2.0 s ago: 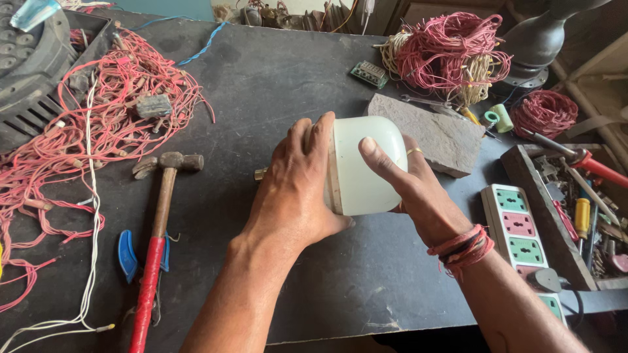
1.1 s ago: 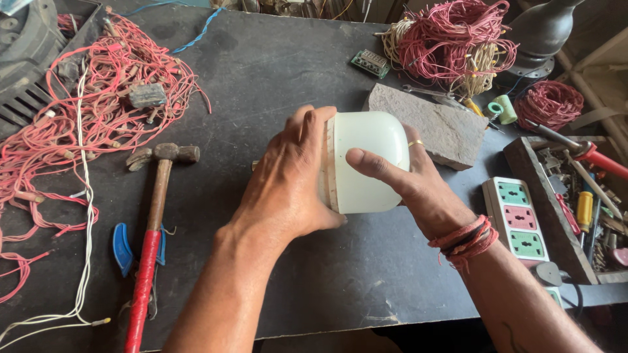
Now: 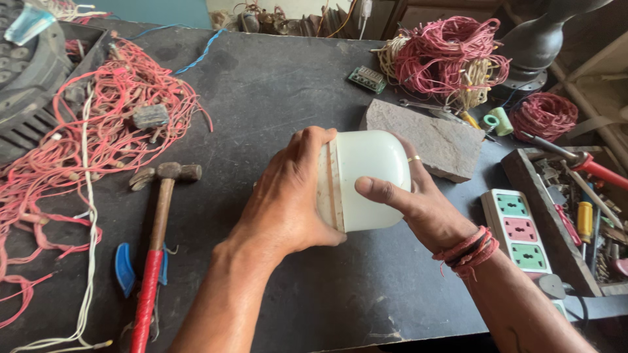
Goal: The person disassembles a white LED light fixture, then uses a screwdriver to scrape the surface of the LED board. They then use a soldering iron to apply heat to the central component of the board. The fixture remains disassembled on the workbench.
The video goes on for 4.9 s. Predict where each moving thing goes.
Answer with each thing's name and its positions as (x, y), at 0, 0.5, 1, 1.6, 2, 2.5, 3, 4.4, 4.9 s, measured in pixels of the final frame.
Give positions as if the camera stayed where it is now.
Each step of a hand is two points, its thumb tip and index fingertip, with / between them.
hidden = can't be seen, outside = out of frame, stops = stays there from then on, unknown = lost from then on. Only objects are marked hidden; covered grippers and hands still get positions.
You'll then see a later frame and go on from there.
white translucent bulb dome: (372, 179) (370, 182) (407, 162) (451, 120) (408, 105) (344, 91) stops
bulb base with round LED board: (316, 185) (313, 189) (326, 181) (325, 183) (327, 186) (328, 191) (335, 182) (332, 201) (329, 201)
left hand: (342, 238)/(330, 136) (334, 244)/(326, 132) (336, 246)/(319, 120) (342, 246)/(317, 120) (333, 247)/(322, 118) (336, 252)/(329, 132) (338, 243)/(316, 123) (331, 163)/(319, 140) (328, 162)/(315, 145)
right hand: (364, 183)/(378, 134) (367, 201)/(380, 129) (433, 150)/(401, 129) (458, 112)/(483, 91) (379, 140)/(447, 66) (320, 112)/(348, 51) (372, 179)/(363, 177) (406, 170)/(397, 154) (585, 230)/(587, 230)

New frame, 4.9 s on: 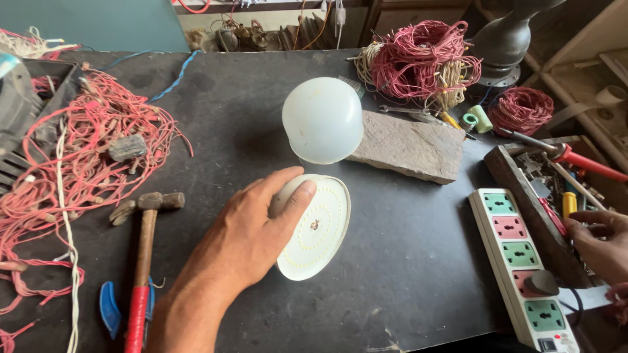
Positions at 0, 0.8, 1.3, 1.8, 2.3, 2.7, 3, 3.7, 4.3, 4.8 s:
bulb base with round LED board: (312, 227) (304, 214) (292, 200) (293, 200) (297, 209) (297, 211) (298, 208) (305, 209) (304, 238) (308, 220)
small red-handled screwdriver: (552, 217) (483, 129) (385, 181) (371, 191) (367, 189) (365, 191) (378, 203) (378, 201) (353, 184) (368, 194)
left hand: (307, 189)/(294, 170) (286, 166)/(283, 156) (260, 146)/(263, 148) (264, 148)/(264, 143) (270, 156)/(269, 150) (271, 159)/(273, 153) (277, 152)/(275, 152) (254, 167)/(260, 163) (337, 232)/(300, 166) (312, 193)/(289, 165)
right hand: (569, 221)/(571, 221) (505, 152)/(494, 147) (376, 194)/(372, 183) (354, 199)/(353, 171) (359, 198)/(353, 169) (357, 197)/(350, 168) (371, 213)/(363, 186) (350, 199)/(348, 197) (337, 194)/(338, 181) (347, 200)/(341, 174)

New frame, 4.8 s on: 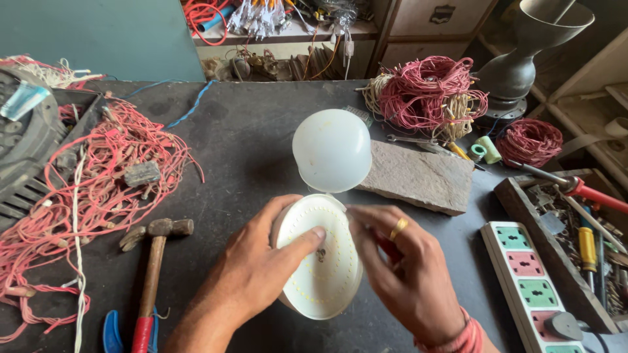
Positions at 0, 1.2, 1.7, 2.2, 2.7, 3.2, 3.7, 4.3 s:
bulb base with round LED board: (317, 256) (323, 268) (324, 268) (320, 268) (323, 258) stops
small red-handled screwdriver: (378, 238) (359, 234) (365, 229) (370, 234) (375, 231) (378, 245) (377, 246) (379, 258)
left hand: (322, 230)/(299, 199) (324, 246)/(313, 205) (329, 243)/(312, 203) (324, 245)/(309, 211) (331, 227)/(309, 203) (323, 214)/(311, 192) (322, 218)/(312, 194) (325, 220)/(315, 196)
right hand: (357, 237)/(351, 211) (352, 241)/(339, 221) (361, 242)/(347, 218) (365, 244)/(351, 218) (359, 230)/(352, 213) (363, 245)/(357, 229) (362, 243)/(356, 231) (363, 255)/(357, 243)

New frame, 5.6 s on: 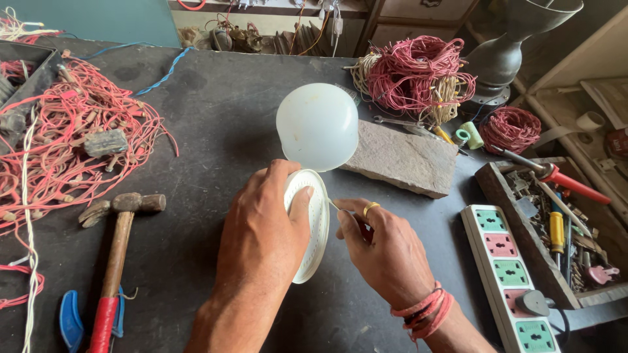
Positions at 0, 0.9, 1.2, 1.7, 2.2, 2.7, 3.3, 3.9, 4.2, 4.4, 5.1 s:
small red-handled screwdriver: (358, 224) (357, 222) (357, 224) (361, 220) (359, 226) (356, 226) (363, 249) (356, 231) (351, 245) (359, 246) (356, 235)
right hand: (342, 217)/(337, 199) (341, 219)/(332, 200) (338, 223)/(333, 211) (345, 214)/(337, 191) (342, 218)/(335, 203) (338, 222)/(329, 208) (346, 242)/(339, 226) (341, 227)/(332, 205) (336, 239)/(327, 224) (340, 239)/(335, 225) (346, 231)/(336, 211)

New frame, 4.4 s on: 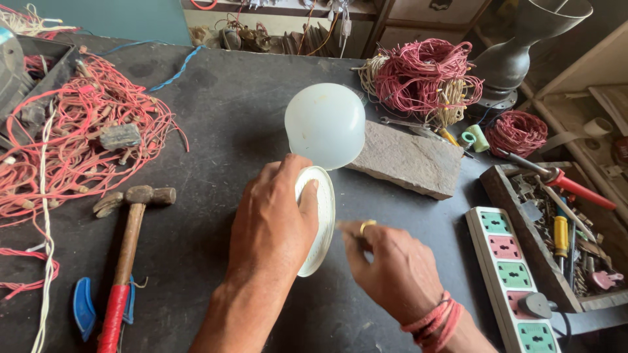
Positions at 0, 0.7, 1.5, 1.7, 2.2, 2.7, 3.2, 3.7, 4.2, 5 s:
bulb base with round LED board: (311, 221) (312, 220) (312, 222) (312, 222) (310, 222) (309, 223) (293, 234) stops
small red-handled screwdriver: (364, 243) (362, 232) (360, 248) (371, 236) (361, 241) (362, 261) (365, 254) (356, 239) (351, 241) (348, 269)
left hand: (314, 183)/(306, 160) (315, 184)/(307, 160) (316, 188)/(308, 164) (314, 186)/(306, 167) (312, 186)/(303, 167) (308, 186)/(299, 167) (310, 210)/(268, 167) (307, 196)/(285, 176) stops
right hand: (345, 235)/(341, 222) (352, 228)/(342, 208) (354, 245)/(340, 231) (356, 232)/(352, 220) (342, 238)/(338, 222) (343, 258)/(337, 259) (344, 248)/(338, 243) (339, 233)/(334, 221) (336, 239)/(332, 220) (326, 264)/(325, 254)

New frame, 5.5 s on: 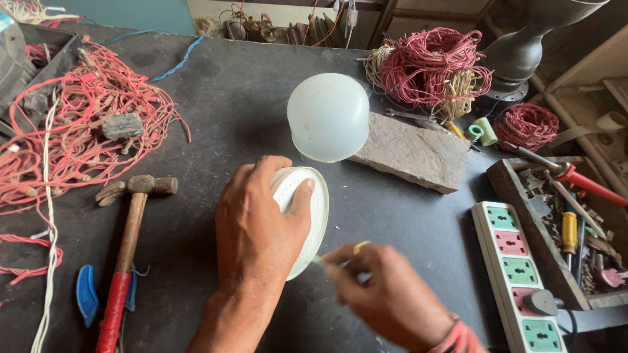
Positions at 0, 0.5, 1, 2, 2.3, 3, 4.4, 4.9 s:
bulb base with round LED board: (299, 222) (300, 218) (301, 216) (280, 232) (286, 215) (290, 215) stops
small red-handled screwdriver: (351, 274) (352, 256) (351, 261) (358, 255) (348, 257) (348, 236) (348, 252) (344, 244)
left hand: (308, 183)/(286, 164) (307, 182)/(284, 161) (308, 180)/(285, 159) (305, 196)/(274, 156) (296, 171)/(275, 160) (299, 174)/(277, 156) (298, 168)/(276, 155) (298, 168)/(276, 154)
right hand: (328, 270)/(323, 263) (332, 250)/(331, 240) (327, 260)/(325, 251) (337, 257)/(329, 246) (327, 254)/(325, 245) (332, 232)/(328, 212) (333, 240)/(337, 226) (325, 240)/(326, 220)

